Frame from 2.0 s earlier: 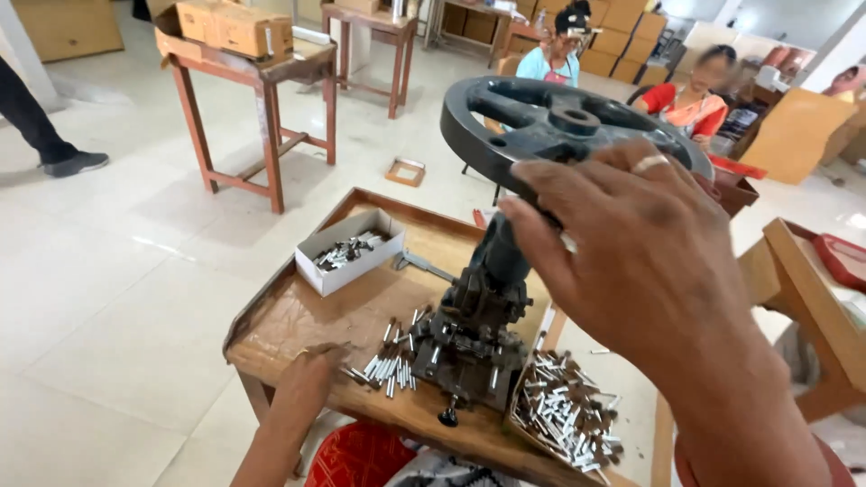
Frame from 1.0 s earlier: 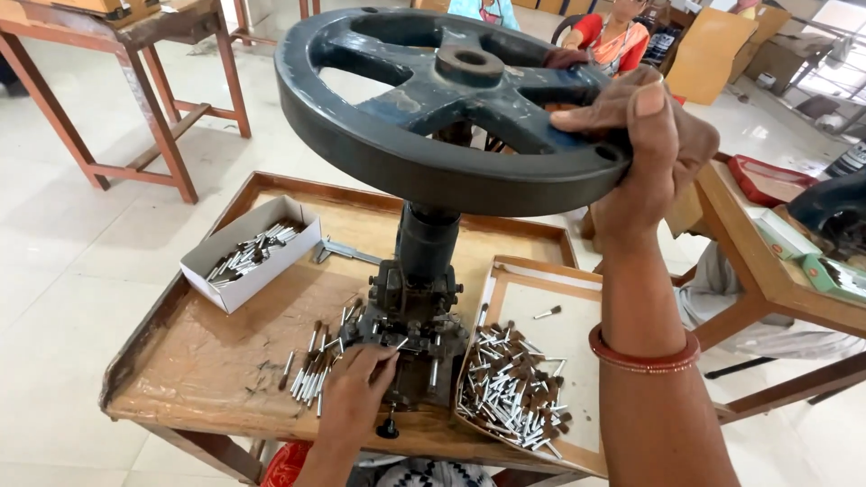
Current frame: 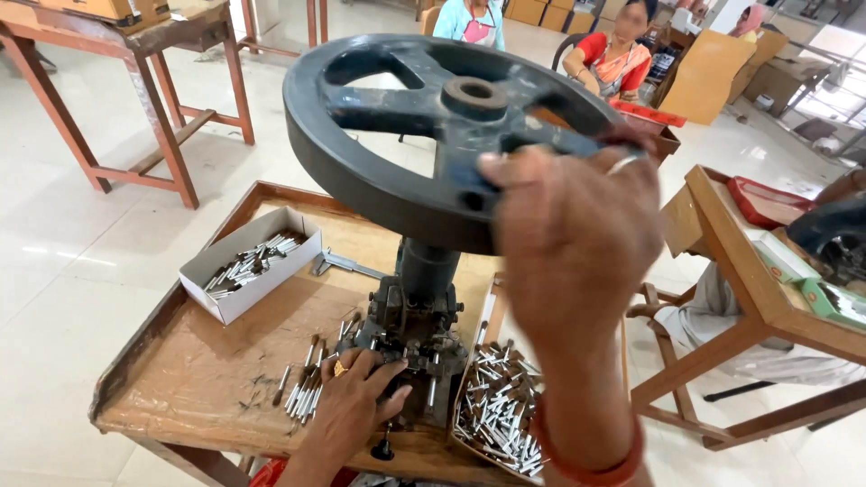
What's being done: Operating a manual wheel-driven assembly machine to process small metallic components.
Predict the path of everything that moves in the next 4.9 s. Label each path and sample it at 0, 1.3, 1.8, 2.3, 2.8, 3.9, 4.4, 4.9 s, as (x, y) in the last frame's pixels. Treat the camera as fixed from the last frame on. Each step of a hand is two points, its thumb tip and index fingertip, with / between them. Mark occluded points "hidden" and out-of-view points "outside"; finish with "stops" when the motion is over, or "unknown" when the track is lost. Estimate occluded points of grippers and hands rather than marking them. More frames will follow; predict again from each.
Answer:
large dark blue spoked handwheel: (472, 103) (460, 99) (471, 100) (461, 88) (470, 97) (457, 86) (457, 89) (459, 96)
left hand: (408, 395)/(402, 364) (279, 380)/(282, 364) (385, 374)/(383, 363) (408, 410)/(396, 353) (408, 414)/(398, 362) (430, 390)/(421, 402) (266, 414)/(263, 405) (394, 377)/(387, 368)
right hand: (515, 157)/(505, 199) (629, 137)/(556, 150) (659, 116)/(599, 147) (661, 99)/(600, 127) (656, 108)/(603, 132) (643, 144)/(574, 158) (641, 132)/(578, 147) (657, 108)/(599, 144)

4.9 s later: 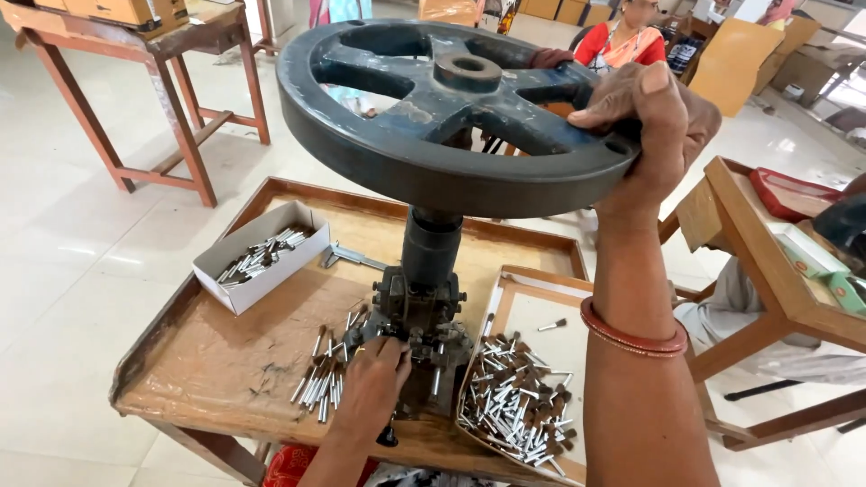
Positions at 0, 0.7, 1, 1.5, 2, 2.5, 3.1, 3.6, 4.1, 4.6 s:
left hand: (405, 359)/(398, 350) (417, 393)/(405, 344) (418, 369)/(405, 350) (468, 378)/(480, 359) (288, 393)/(282, 390) (407, 356)/(398, 346) (413, 379)/(402, 344) (430, 361)/(437, 353) (321, 344)/(312, 341) (329, 358)/(331, 347)
right hand: (662, 83)/(605, 122) (668, 75)/(599, 127) (398, 125)/(431, 172) (649, 111)/(579, 136) (653, 110)/(582, 126) (658, 104)/(587, 136) (612, 106)/(554, 137) (631, 124)/(564, 143) (652, 117)/(580, 139) (660, 103)/(593, 132)

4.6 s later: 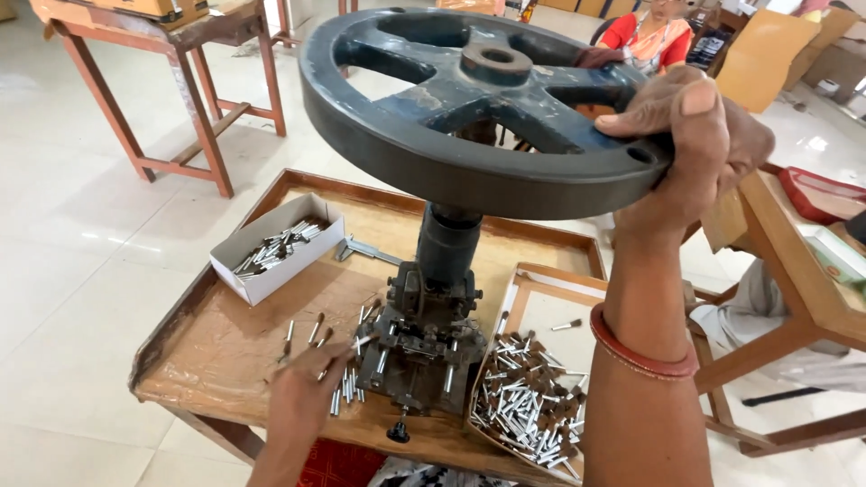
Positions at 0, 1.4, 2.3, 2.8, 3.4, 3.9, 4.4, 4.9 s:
large dark blue spoked handwheel: (495, 68) (468, 67) (484, 71) (493, 74) (497, 72) (502, 72) (490, 74) (496, 68)
small metal-stem brush: hidden (307, 346) (375, 358) hidden hidden hidden hidden hidden
small metal-stem brush: (317, 327) (317, 327) (317, 327) (317, 327) (317, 327) (317, 327) (317, 327) (349, 341)
left hand: (345, 354)/(347, 343) (426, 365)/(418, 349) (365, 366)/(362, 357) (431, 385)/(410, 337) (424, 385)/(418, 348) (434, 389)/(422, 349) (429, 361)/(421, 347) (334, 345)/(332, 336)
right hand: (706, 98)/(628, 129) (544, 148)/(515, 156) (692, 102)/(613, 133) (700, 102)/(618, 139) (697, 98)/(620, 133) (695, 108)/(620, 145) (604, 147)/(554, 158) (688, 118)/(610, 143)

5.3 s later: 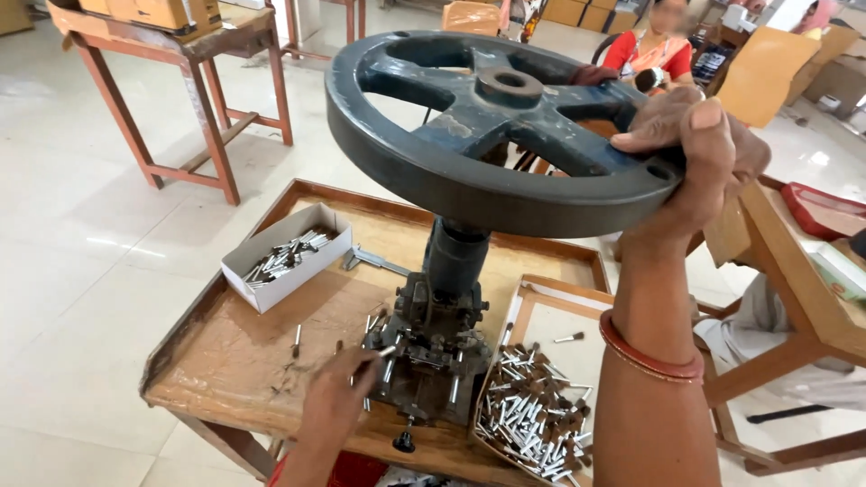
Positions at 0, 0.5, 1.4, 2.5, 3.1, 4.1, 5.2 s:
small metal-stem brush: (298, 341) (298, 341) (298, 341) (428, 351) hidden hidden hidden
left hand: (376, 366)/(374, 357) (444, 384)/(423, 342) (450, 366)/(459, 354) (427, 359)/(422, 352) (439, 397)/(430, 351) (491, 397)/(489, 388) (428, 363)/(418, 357)
right hand: (705, 116)/(633, 151) (699, 114)/(624, 148) (673, 137)/(607, 159) (709, 109)/(629, 146) (706, 111)/(626, 148) (692, 126)/(618, 156) (684, 132)/(614, 163)

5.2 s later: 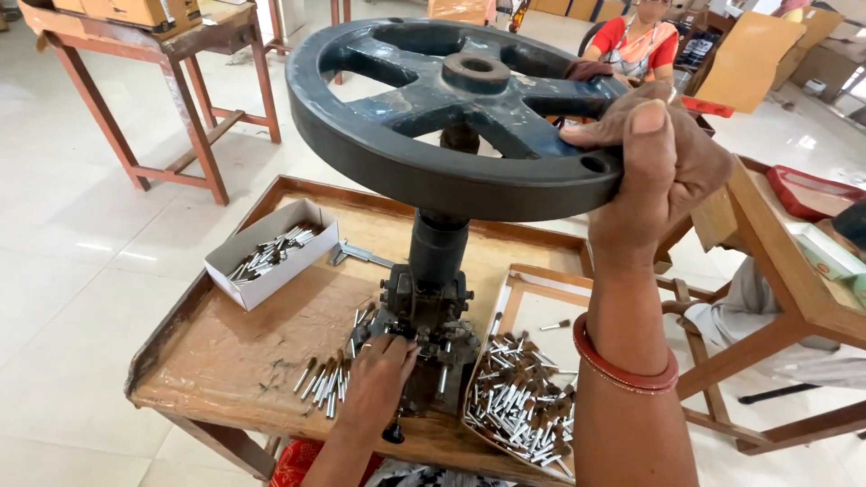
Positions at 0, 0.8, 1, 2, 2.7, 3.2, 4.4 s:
small metal-stem brush: (304, 375) (304, 375) (304, 375) (406, 348) hidden hidden hidden
small metal-stem brush: hidden hidden hidden (305, 381) (305, 381) (305, 381) (412, 347)
left hand: (417, 355)/(407, 348) (422, 367)/(412, 354) (424, 362)/(431, 347) (402, 355)/(399, 351) (425, 381)/(413, 339) (426, 361)/(429, 345) (422, 352)/(409, 344)
right hand: (659, 111)/(592, 146) (358, 146)/(399, 176) (620, 138)/(559, 153) (668, 111)/(594, 140) (663, 103)/(589, 140) (620, 133)/(562, 149) (664, 113)/(592, 145)

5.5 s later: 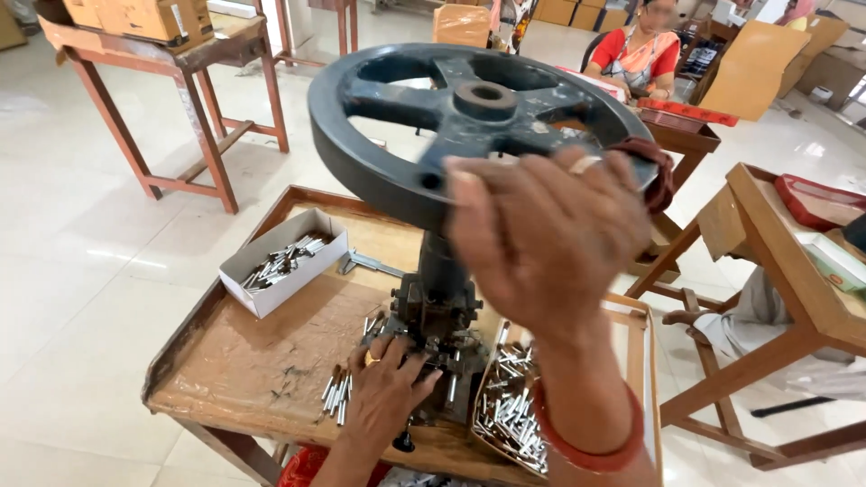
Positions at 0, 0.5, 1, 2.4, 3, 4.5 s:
small metal-stem brush: hidden hidden (326, 386) (430, 351) hidden hidden
left hand: (436, 377)/(422, 360) (488, 414)/(496, 396) (319, 395)/(315, 391) (432, 400)/(423, 354) (438, 380)/(429, 364) (432, 369)/(419, 352)
right hand: (475, 169)/(476, 192) (651, 143)/(586, 159) (645, 141)/(580, 165) (671, 119)/(603, 150) (456, 180)/(461, 185) (661, 145)/(588, 164)

